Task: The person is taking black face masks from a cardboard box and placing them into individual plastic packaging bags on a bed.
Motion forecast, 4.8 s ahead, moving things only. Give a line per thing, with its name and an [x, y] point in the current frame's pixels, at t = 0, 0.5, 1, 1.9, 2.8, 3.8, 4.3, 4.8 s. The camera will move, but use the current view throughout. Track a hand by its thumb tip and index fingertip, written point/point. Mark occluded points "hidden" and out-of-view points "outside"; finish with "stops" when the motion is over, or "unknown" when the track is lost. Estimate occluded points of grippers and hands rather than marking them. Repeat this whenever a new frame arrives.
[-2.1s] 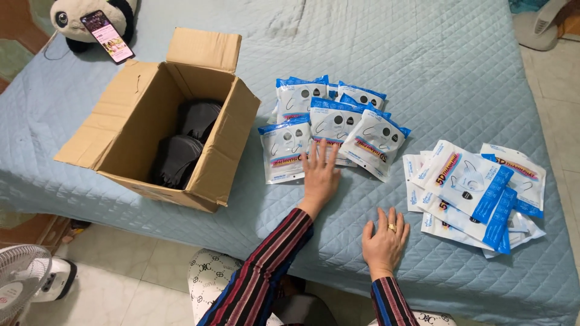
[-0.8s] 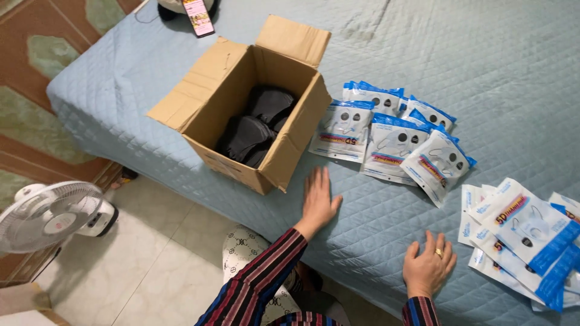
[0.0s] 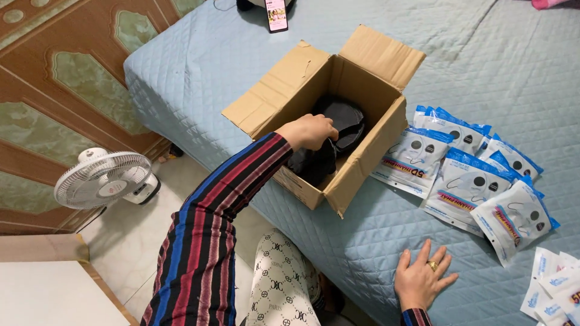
stack of black masks: [343, 122] [342, 121] [339, 118] [320, 157] [458, 302] [468, 299] [473, 299] [468, 297]
black face mask: hidden hidden hidden hidden hidden hidden outside [432, 272]
left hand: [318, 136]/[336, 140] [321, 143]/[336, 142] [305, 141]/[320, 142] [300, 149]/[304, 139] [454, 311]/[461, 310] [434, 281]/[439, 264] [428, 262]/[428, 255] [384, 231]/[382, 227]
right hand: [407, 252]/[430, 243] [408, 252]/[431, 244] [408, 252]/[431, 244] [408, 251]/[430, 242] [501, 317]/[466, 296] [482, 304]/[457, 285] [474, 301]/[461, 280] [474, 304]/[467, 282]

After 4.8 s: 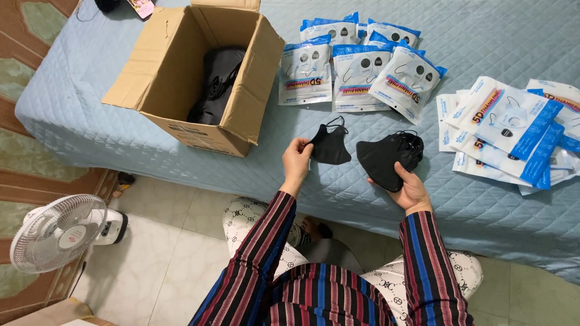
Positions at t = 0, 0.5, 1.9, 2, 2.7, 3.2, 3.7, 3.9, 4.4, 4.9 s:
black face mask: [330, 145] [338, 161] [338, 161] hidden hidden hidden hidden hidden hidden hidden
black face mask: hidden hidden hidden hidden hidden [383, 154] [337, 144] [335, 152] [337, 146] [337, 146]
left hand: [312, 146]/[310, 143] [343, 150]/[336, 135] [314, 146]/[312, 144] [310, 148]/[308, 146] [362, 158]/[352, 139] [356, 158]/[356, 155] [312, 147]/[310, 146] [312, 152]/[310, 151] [312, 154]/[305, 146] [360, 159]/[353, 139]

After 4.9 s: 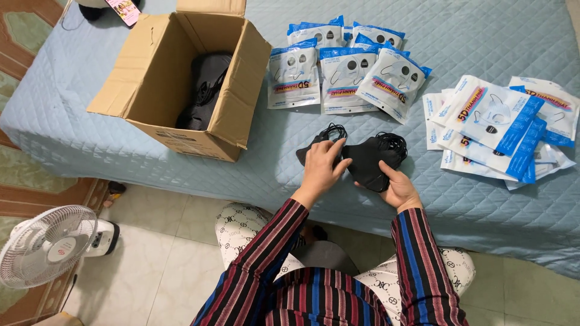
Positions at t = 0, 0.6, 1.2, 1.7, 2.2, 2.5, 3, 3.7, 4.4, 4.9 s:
black face mask: hidden [356, 152] [322, 152] [312, 145] [312, 145] [312, 145] hidden hidden hidden hidden
black face mask: hidden hidden hidden hidden hidden [363, 157] [324, 150] [314, 143] hidden hidden
black face mask: hidden hidden hidden hidden hidden hidden hidden hidden [336, 152] [313, 144]
left hand: [350, 159]/[343, 140] [334, 151]/[332, 147] [302, 155]/[295, 144] [348, 162]/[345, 145] [344, 163]/[343, 147] [341, 159]/[339, 154] [304, 151]/[301, 147] [348, 160]/[340, 143] [312, 147]/[309, 144] [303, 148]/[296, 141]

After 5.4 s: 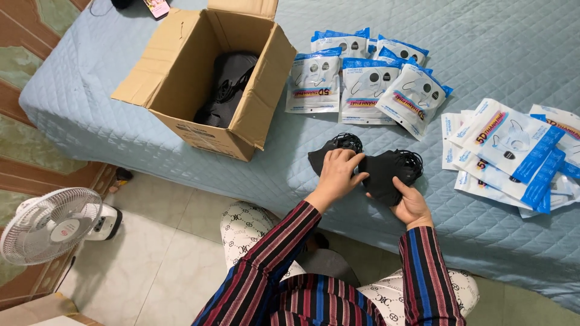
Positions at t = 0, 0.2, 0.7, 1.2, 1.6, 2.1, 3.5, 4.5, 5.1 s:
black face mask: hidden hidden [365, 166] [337, 159] [328, 153] [328, 153] hidden hidden hidden
left hand: [366, 174]/[363, 156] [364, 174]/[365, 157] [344, 161]/[341, 158] [316, 159]/[313, 154] [361, 169]/[358, 153] [364, 174]/[357, 153] [314, 156]/[310, 152] [364, 174]/[364, 159] [325, 154]/[324, 151]
right hand: [393, 178]/[385, 164] [392, 178]/[384, 164] [397, 175]/[386, 163] [400, 174]/[385, 163] [397, 175]/[384, 164] [395, 175]/[385, 163] [403, 171]/[384, 162] [390, 181]/[385, 166] [391, 181]/[384, 167]

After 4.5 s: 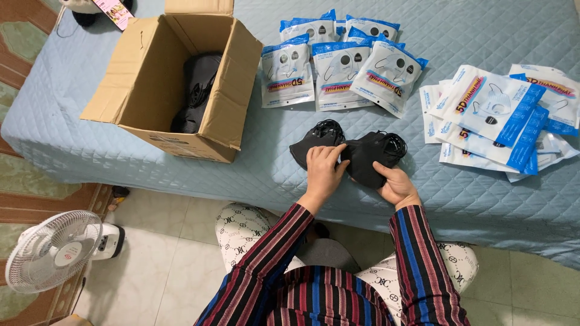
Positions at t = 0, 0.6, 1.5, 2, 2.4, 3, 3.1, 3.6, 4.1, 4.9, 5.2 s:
black face mask: hidden [327, 149] [308, 145] [308, 145] [308, 145] [308, 145] [308, 145] [308, 145] [308, 145] hidden hidden
black face mask: hidden hidden hidden hidden hidden hidden hidden hidden hidden [342, 151] [317, 149]
left hand: [346, 161]/[344, 145] [306, 145]/[304, 142] [351, 160]/[347, 141] [351, 161]/[342, 139] [350, 159]/[344, 141] [350, 161]/[353, 144] [350, 160]/[352, 143] [361, 171]/[357, 142] [358, 172]/[354, 152] [327, 150]/[314, 126] [294, 148]/[284, 132]
right hand: [374, 164]/[368, 149] [374, 164]/[366, 150] [373, 162]/[365, 148] [373, 162]/[366, 148] [373, 164]/[366, 149] [373, 164]/[366, 149] [372, 165]/[365, 149] [373, 166]/[368, 148] [373, 167]/[368, 151] [375, 163]/[367, 150] [403, 145]/[368, 147]

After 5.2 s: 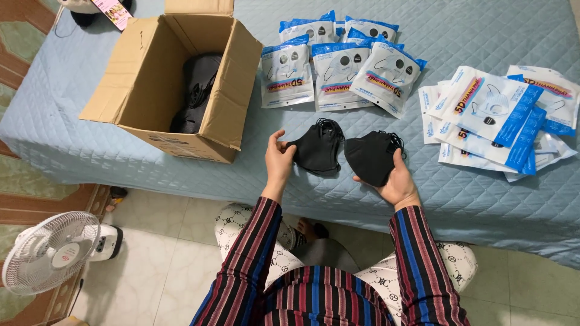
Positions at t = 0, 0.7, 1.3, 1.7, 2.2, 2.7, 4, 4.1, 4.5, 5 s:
black face mask: [316, 149] [304, 144] [304, 144] [304, 144] hidden hidden hidden hidden hidden hidden
black face mask: hidden hidden [364, 150] [348, 151] [314, 145] [310, 137] hidden hidden hidden hidden
left hand: [294, 148]/[283, 132] [351, 160]/[347, 137] [343, 154]/[343, 152] [323, 148]/[321, 144] [289, 148]/[288, 145] [331, 150]/[328, 140] [293, 146]/[291, 142] [292, 148]/[290, 143] [304, 150]/[296, 134] [347, 154]/[343, 139]
right hand: [402, 145]/[367, 147] [381, 154]/[364, 152] [382, 155]/[364, 149] [375, 161]/[366, 148] stops

